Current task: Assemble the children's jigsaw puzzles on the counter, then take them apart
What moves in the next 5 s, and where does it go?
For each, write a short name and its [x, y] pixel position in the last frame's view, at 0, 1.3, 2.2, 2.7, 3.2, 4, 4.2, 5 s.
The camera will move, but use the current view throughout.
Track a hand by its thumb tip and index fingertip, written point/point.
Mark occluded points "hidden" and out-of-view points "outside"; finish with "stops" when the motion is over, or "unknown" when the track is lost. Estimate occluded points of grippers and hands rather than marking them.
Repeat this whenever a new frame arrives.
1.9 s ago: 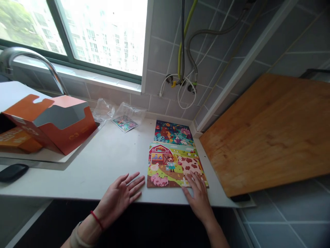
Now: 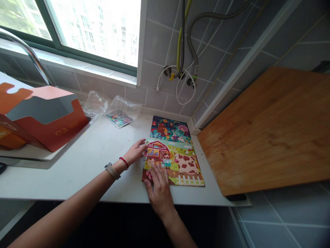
farm jigsaw puzzle: [172, 163] [170, 163] [162, 160] [154, 156] [155, 155] [156, 153] [153, 153] [149, 153]
left hand: [149, 145]/[147, 139] [151, 146]/[153, 141] [150, 186]/[157, 159] [151, 175]/[154, 165] [149, 152]/[148, 147] [147, 156]/[146, 141] [145, 139]/[139, 131] [152, 142]/[148, 132]
right hand: [146, 181]/[148, 168] [191, 168]/[195, 162] [183, 157]/[179, 154] [173, 142]/[171, 143] [181, 141]/[180, 140] [181, 142]/[182, 141] [181, 140]/[181, 140] [168, 146]/[170, 143]

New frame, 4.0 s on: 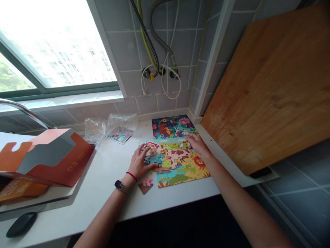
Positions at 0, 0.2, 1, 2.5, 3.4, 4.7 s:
farm jigsaw puzzle: [165, 156] [162, 156] [158, 158] [161, 157] [155, 162] [148, 165]
left hand: [156, 162]/[151, 148] [149, 147]/[141, 140] [157, 147]/[151, 137] [167, 156]/[170, 134] [163, 160]/[166, 144] [146, 184]/[133, 164]
right hand: [184, 137]/[185, 135] [184, 134]/[184, 134] [173, 145]/[174, 141] [181, 136]/[178, 136] [171, 158]/[175, 142] [153, 166]/[151, 150]

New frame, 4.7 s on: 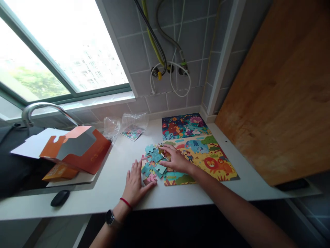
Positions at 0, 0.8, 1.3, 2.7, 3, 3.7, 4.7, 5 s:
farm jigsaw puzzle: [155, 163] [156, 155] [158, 155] [145, 144] [142, 143] stops
puzzle picture cards: [133, 132] [133, 132] [133, 132] [133, 132] [133, 132] [131, 132] [127, 128] [142, 130]
clear plastic bag: [134, 124] [134, 124] [134, 124] [134, 124] [134, 124] [134, 124] [125, 114] [130, 125]
left hand: [153, 180]/[142, 160] [150, 151]/[145, 145] [159, 173]/[150, 149] [139, 137]/[140, 133] [136, 138]/[133, 131] [133, 138]/[134, 139] [111, 129]/[112, 130] [124, 134]/[126, 133]
right hand: [159, 164]/[159, 148] [166, 167]/[169, 149] unknown

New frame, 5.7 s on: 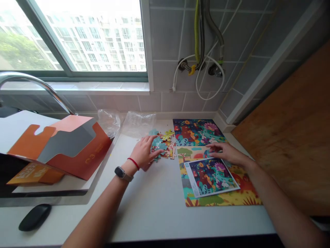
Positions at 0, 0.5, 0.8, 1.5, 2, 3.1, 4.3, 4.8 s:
farm jigsaw puzzle: [162, 145] [159, 143] [156, 141] [152, 133] [152, 130] [153, 128] [149, 132] [148, 134]
left hand: [161, 153]/[158, 139] [154, 152]/[154, 139] [147, 144]/[147, 135] [149, 138]/[146, 135] [153, 146]/[151, 140] [152, 141]/[155, 132] [135, 135]/[137, 132] [135, 133]/[140, 132]
right hand: [208, 152]/[205, 147] [171, 160]/[166, 143] [169, 153]/[164, 144] [168, 135]/[158, 131] [163, 124]/[161, 122] [163, 120]/[163, 118] [160, 117]/[159, 119] [160, 125]/[161, 123]

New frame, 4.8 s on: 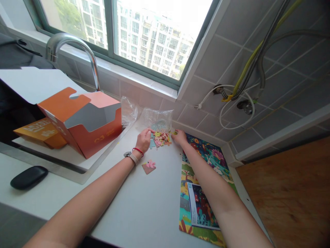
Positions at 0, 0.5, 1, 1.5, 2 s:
right hand: [171, 133]/[174, 132] [171, 130]/[175, 129] [168, 126]/[169, 126] [147, 174]/[150, 156] [156, 144]/[157, 141]

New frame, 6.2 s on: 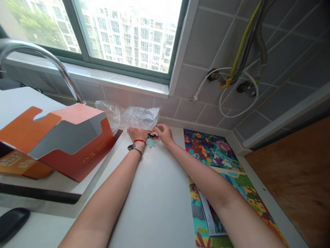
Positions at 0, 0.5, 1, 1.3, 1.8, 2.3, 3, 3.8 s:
puzzle picture cards: [211, 212] [211, 212] [211, 212] [211, 212] [211, 212] [231, 216] [223, 214] [179, 190]
clear plastic bag: [140, 118] [142, 117] [143, 117] [148, 119] [148, 127] stops
left hand: [142, 128]/[142, 127] [141, 128]/[141, 126] [144, 128]/[141, 128] [156, 131]/[154, 134] [187, 164]/[173, 160] [232, 223]/[219, 183] [211, 233]/[210, 229] [193, 239]/[187, 208]
right hand: [156, 129]/[156, 126] [147, 141]/[152, 128] [152, 134]/[156, 126] [159, 130]/[160, 128] [165, 135]/[164, 131] outside outside outside

